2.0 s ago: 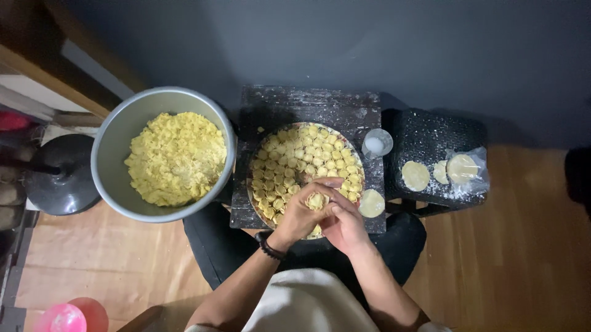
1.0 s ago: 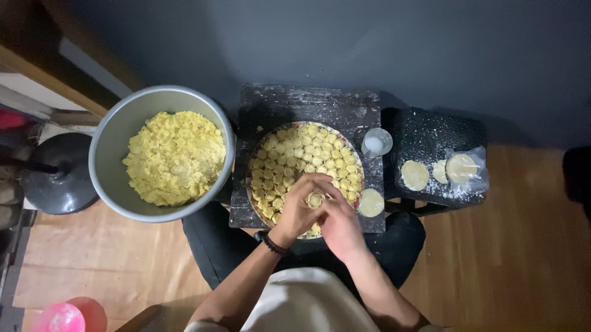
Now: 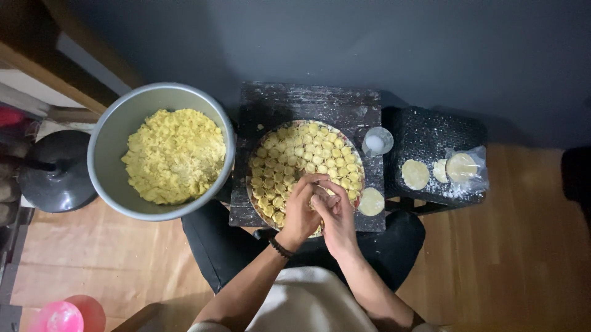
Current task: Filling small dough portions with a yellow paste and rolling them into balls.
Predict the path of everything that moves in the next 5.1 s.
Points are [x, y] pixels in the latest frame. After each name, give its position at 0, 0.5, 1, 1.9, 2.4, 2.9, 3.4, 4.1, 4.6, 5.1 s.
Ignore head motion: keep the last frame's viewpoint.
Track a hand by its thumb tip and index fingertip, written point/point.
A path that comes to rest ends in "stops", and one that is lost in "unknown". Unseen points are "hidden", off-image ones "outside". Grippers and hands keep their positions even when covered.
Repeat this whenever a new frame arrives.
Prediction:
small filled dumpling: [316, 199] [309, 192] [311, 195] [308, 193] [312, 195] [317, 203] [329, 186] [308, 169] [308, 169] hidden
left hand: [336, 197]/[323, 195] [334, 194]/[326, 186] [338, 204]/[328, 198] [335, 195]/[321, 194] [339, 201]/[326, 198] [329, 215]/[323, 199] [283, 184]/[286, 188] [293, 198]/[295, 193] [293, 198]/[295, 192] [264, 165]/[295, 157]
right hand: [313, 196]/[321, 181] [326, 199]/[324, 189] [325, 198]/[317, 189] [326, 200]/[328, 194] [323, 201]/[318, 189] [328, 212]/[324, 203] [320, 192]/[323, 183] [310, 183]/[311, 182] [311, 181]/[310, 178] [271, 222]/[278, 190]

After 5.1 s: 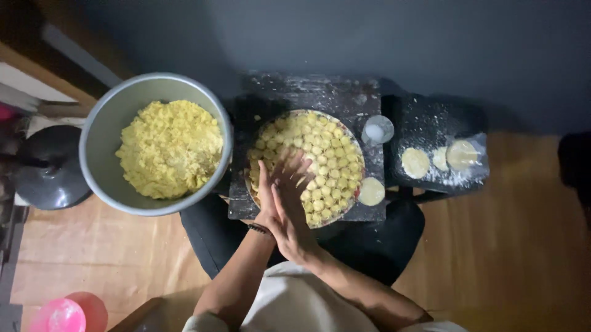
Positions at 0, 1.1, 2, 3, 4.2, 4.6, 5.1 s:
round dough wrapper: [371, 191] [369, 194] [363, 197] [334, 186] [338, 179] [335, 174] [335, 175]
metal spoon: [370, 138] [370, 138] [370, 138] [371, 138] hidden [378, 143] [356, 163]
left hand: [263, 161]/[294, 152] [339, 208]/[344, 202] [364, 193]/[372, 185] [340, 181]/[341, 179] [343, 177]/[344, 169] [340, 171]/[342, 164] [338, 174]/[342, 164]
right hand: [272, 219]/[278, 186] [374, 188]/[377, 187] [370, 193]/[367, 173] [374, 133]/[365, 141] [402, 166]/[402, 153] [391, 166]/[382, 163] [376, 185]/[367, 181]

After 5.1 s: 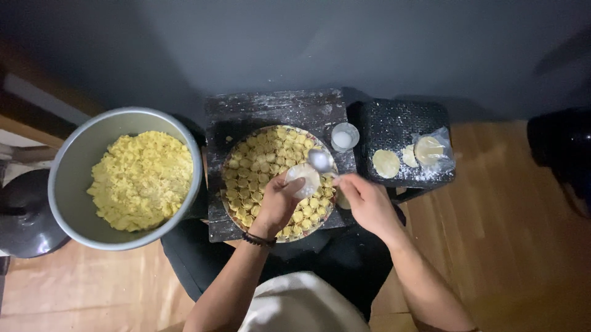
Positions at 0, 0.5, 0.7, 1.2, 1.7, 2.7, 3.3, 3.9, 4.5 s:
round dough wrapper: [302, 181] [295, 174] [288, 170] [305, 185] [283, 171] [317, 181] [309, 188] [296, 180] [292, 178]
metal spoon: [325, 167] [317, 179] [313, 197] [314, 172] [315, 193] [341, 151] [317, 152] [318, 166] [320, 167]
left hand: [306, 179]/[309, 170] [295, 167]/[298, 160] [285, 163]/[291, 156] [307, 182]/[309, 169] [284, 170]/[283, 153] [296, 177]/[297, 164] [309, 190]/[314, 183] [298, 182]/[298, 169] [293, 181]/[293, 168]
right hand: [341, 186]/[334, 183] [334, 196]/[328, 195] [332, 210]/[324, 210] [329, 189]/[323, 190] [334, 210]/[324, 212] [312, 181]/[320, 173] [327, 175]/[328, 177] [335, 180]/[330, 180] [335, 187]/[328, 185]

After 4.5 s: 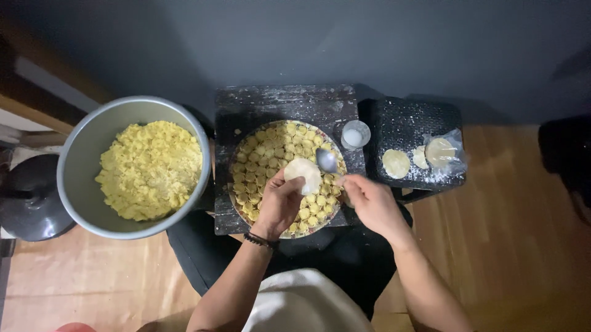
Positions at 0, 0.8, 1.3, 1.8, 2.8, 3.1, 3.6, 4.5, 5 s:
round dough wrapper: [302, 176] [304, 178] [288, 166] [300, 174] [307, 187] [306, 182] [301, 179] [301, 181] [233, 175]
metal spoon: [331, 166] [322, 165] [314, 197] [331, 158] [321, 162] [336, 158] [326, 173] [343, 152] [350, 144]
left hand: [303, 179]/[303, 165] [308, 182]/[305, 170] [292, 170]/[288, 155] [301, 177]/[297, 162] [306, 183]/[310, 170] [303, 182]/[308, 168] [299, 177]/[302, 164] [298, 179]/[300, 166] [232, 170]/[229, 164]
right hand: [345, 187]/[338, 185] [331, 190]/[326, 189] [333, 210]/[323, 213] [304, 183]/[309, 179] [335, 179]/[330, 173] [343, 180]/[338, 175] [342, 193]/[334, 189] [354, 174]/[344, 168] [354, 145]/[351, 137]

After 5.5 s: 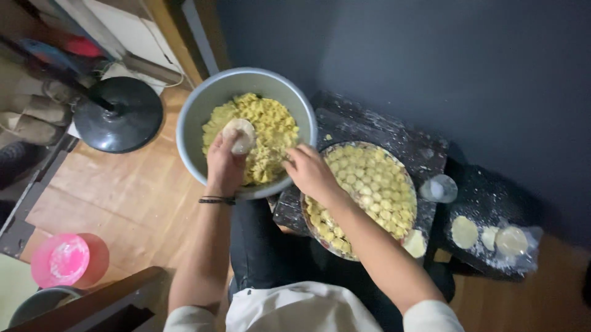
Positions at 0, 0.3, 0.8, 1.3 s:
right hand: [283, 165]/[283, 156] [274, 164]/[278, 161] [271, 162]/[275, 162] [282, 165]/[272, 153]

